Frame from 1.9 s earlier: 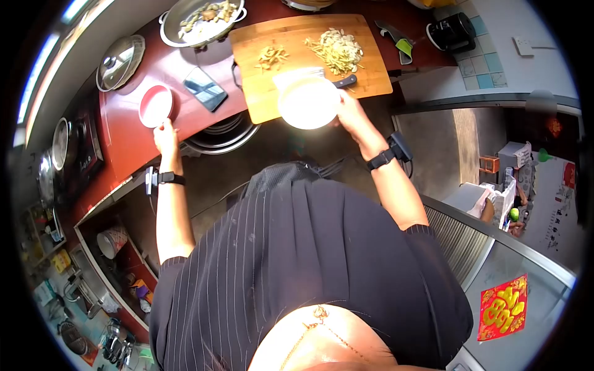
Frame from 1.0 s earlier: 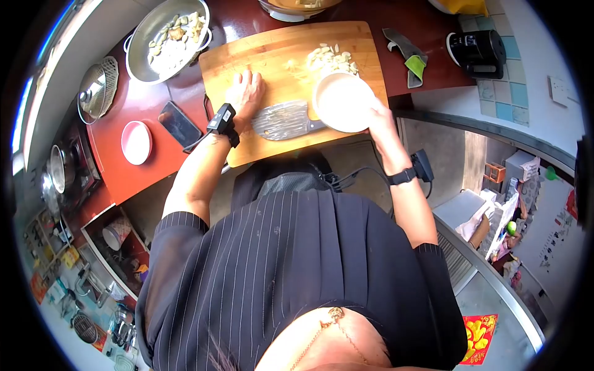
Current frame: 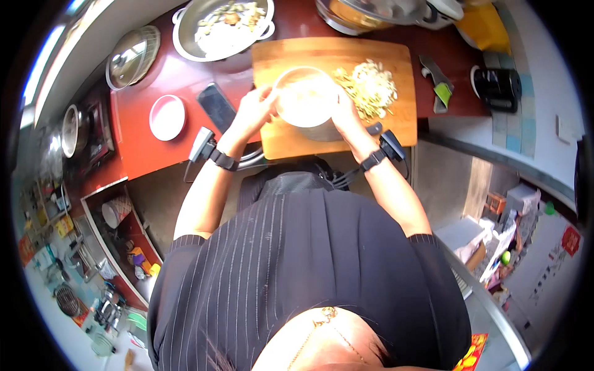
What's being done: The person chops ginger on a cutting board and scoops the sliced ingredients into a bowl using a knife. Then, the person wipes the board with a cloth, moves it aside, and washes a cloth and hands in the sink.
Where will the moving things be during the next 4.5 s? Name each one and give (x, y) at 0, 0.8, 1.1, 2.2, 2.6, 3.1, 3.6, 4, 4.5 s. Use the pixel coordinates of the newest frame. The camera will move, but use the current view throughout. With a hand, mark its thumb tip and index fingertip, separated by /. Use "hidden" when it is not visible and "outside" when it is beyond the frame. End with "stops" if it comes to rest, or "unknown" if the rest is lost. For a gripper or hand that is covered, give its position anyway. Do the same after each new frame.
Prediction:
white bowl: (303, 96) (175, 63) stops
left hand: (279, 90)/(280, 93) (156, 73)/(147, 81) (260, 109)/(262, 97) (295, 89)/(295, 83) (294, 100)/(292, 100) (289, 99)/(292, 105) (298, 102)/(302, 107) (304, 101)/(311, 105) (302, 96)/(311, 100)
right hand: (323, 92)/(324, 85) (338, 115)/(338, 109) (354, 129)/(353, 120) (351, 133)/(351, 125) (349, 77)/(352, 73) (348, 74)/(348, 70) (339, 79)/(341, 74) (340, 74)/(341, 74) (341, 80)/(343, 80)

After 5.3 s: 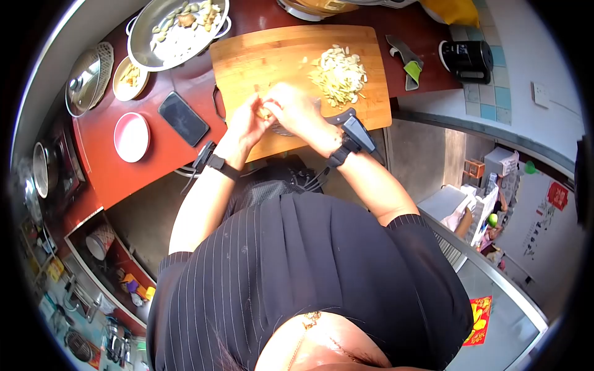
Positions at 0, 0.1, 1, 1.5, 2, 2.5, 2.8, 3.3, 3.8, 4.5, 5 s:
pink bowl: (132, 137) (132, 137) (132, 137) (136, 138) (247, 77) stops
cleaver with dark handle: (290, 129) (290, 129) (287, 122) (316, 107) (407, 97) (403, 101) (393, 106) (379, 113) (315, 110) (401, 80) (379, 68)
pile of sliced garlic and ginger: (339, 75) (339, 75) (339, 75) (339, 75) (339, 75) (339, 75) (346, 71) (346, 72) (253, 72) (259, 71) (259, 71)
left hand: (258, 93)/(269, 97) (254, 99)/(263, 103) (101, 116)/(107, 114) (131, 156)/(132, 157) (233, 94)/(232, 100) (353, 122)/(334, 92) (363, 93)/(342, 66) (351, 87)/(339, 72) (258, 67)/(245, 60) (327, 61)/(306, 46) (350, 56)/(342, 45)
right hand: (270, 104)/(269, 101) (289, 87)/(288, 86) (323, 128)/(316, 114) (332, 122)/(335, 111) (391, 100)/(390, 102) (386, 107)/(384, 110) (372, 109)/(369, 113) (350, 114)/(348, 119) (296, 108)/(297, 114) (386, 88)/(384, 91) (352, 81)/(351, 88)

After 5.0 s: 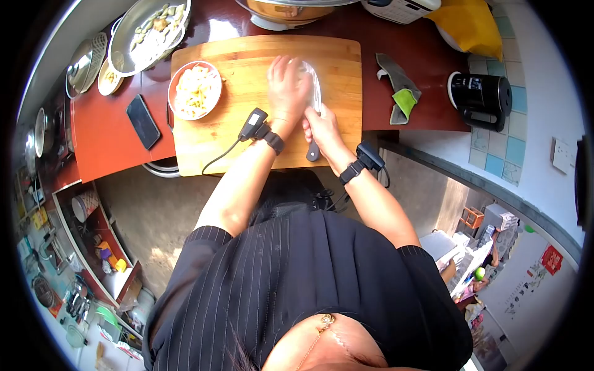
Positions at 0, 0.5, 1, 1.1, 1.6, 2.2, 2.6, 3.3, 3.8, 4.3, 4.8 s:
pink bowl: (195, 90) (195, 90) (195, 90) (195, 90) (195, 90) (195, 90) (195, 90) (195, 90) (195, 90) (190, 77) (144, 98)
cleaver with dark handle: (314, 93) (219, 94) (318, 94) (334, 102) (299, 102) (254, 102) (320, 131) (240, 139) (206, 118) (270, 116) (266, 114)
left hand: (307, 75)/(298, 60) (202, 71)/(191, 64) (237, 95)/(236, 80) (252, 103)/(249, 87) (241, 134)/(228, 115) (208, 117)/(201, 105) (230, 124)/(221, 105) (238, 128)/(217, 106) (203, 82)/(187, 59) (162, 89)/(156, 87) (128, 120)/(131, 121)
right hand: (305, 106)/(305, 114) (219, 107)/(221, 115) (322, 109)/(320, 113) (338, 116)/(337, 119) (307, 112)/(306, 116) (267, 102)/(271, 105) (326, 144)/(325, 151) (240, 154)/(239, 160) (212, 123)/(212, 131) (282, 133)/(277, 138) (276, 129)/(275, 134)

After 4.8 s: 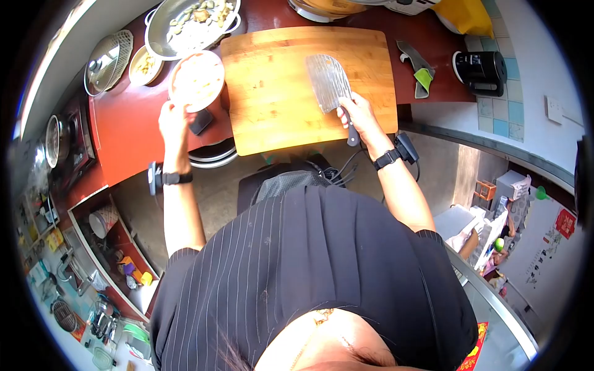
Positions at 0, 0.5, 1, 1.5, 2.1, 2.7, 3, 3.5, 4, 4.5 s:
pink bowl: (197, 81) (145, 130) stops
cleaver with dark handle: (330, 87) (321, 79) (331, 84) (333, 84) (329, 85) (298, 118) (292, 113) (289, 111) (281, 108) (273, 106)
left hand: (183, 100)/(184, 102) (136, 146)/(133, 154) (196, 52)/(198, 48) (226, 19)/(222, 20) (276, 115)/(281, 107) (276, 121)/(279, 111) stops
right hand: (341, 99)/(339, 104) (330, 91)/(332, 91) (342, 101)/(346, 96) (343, 99)/(349, 92) (341, 100)/(343, 95) (319, 124)/(318, 117) (318, 129)/(317, 121) (313, 127)/(313, 120) (304, 126)/(303, 117) (297, 122)/(294, 112)

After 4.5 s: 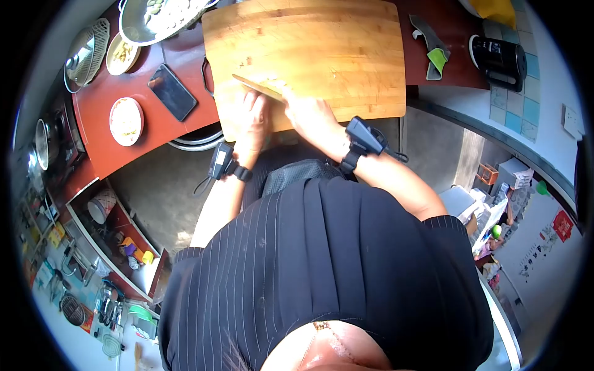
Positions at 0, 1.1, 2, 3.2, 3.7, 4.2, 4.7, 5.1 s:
cleaver with dark handle: (262, 89) (268, 93) (262, 92) (288, 69) (326, 72) (304, 88) (279, 77) (276, 78)
piece of ginger: (264, 87) (265, 87) (263, 88) hidden (283, 88) (293, 86) (286, 82) (284, 80)
left hand: (264, 101)/(266, 94) (262, 103)/(264, 99) (262, 102)/(262, 97) (271, 86)/(270, 80) (274, 96)/(273, 85) (277, 100)/(286, 88) (273, 105)/(285, 86) (272, 101)/(278, 87)
right hand: (290, 107)/(287, 95) (295, 113)/(287, 85) (291, 110)/(280, 82) (298, 90)/(297, 98) (331, 96)/(329, 98) (322, 110)/(327, 105) (310, 103)/(310, 90) (304, 101)/(305, 91)

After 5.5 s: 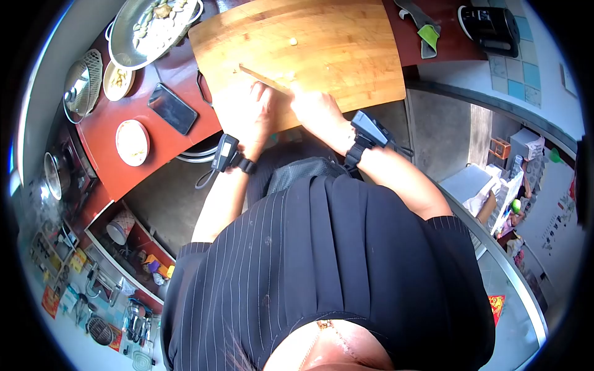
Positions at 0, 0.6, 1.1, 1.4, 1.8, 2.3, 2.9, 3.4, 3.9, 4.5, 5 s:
cleaver with dark handle: (267, 81) (269, 81) (270, 88) (261, 82) (257, 85) (257, 92) (259, 101) (253, 103) (265, 86) (311, 50) (297, 76)
piece of ginger: (277, 81) (275, 83) (273, 86) (272, 83) (270, 82) (267, 84) (266, 87) (264, 86) (270, 86) (278, 86) (278, 86)
left hand: (268, 102)/(270, 91) (265, 103)/(271, 92) (263, 104)/(265, 94) (265, 98)/(263, 93) (265, 98)/(263, 92) (264, 105)/(261, 100) (263, 107)/(258, 105) (257, 110)/(253, 108) (252, 103)/(246, 101) (274, 90)/(270, 83) (256, 83)/(230, 73)
right hand: (297, 99)/(298, 93) (298, 99)/(296, 82) (295, 102)/(288, 87) (289, 98)/(284, 86) (287, 98)/(282, 87) (285, 103)/(283, 94) (287, 111)/(283, 101) (280, 113)/(277, 104) (286, 100)/(285, 101) (322, 69)/(324, 72) (315, 86)/(317, 89)

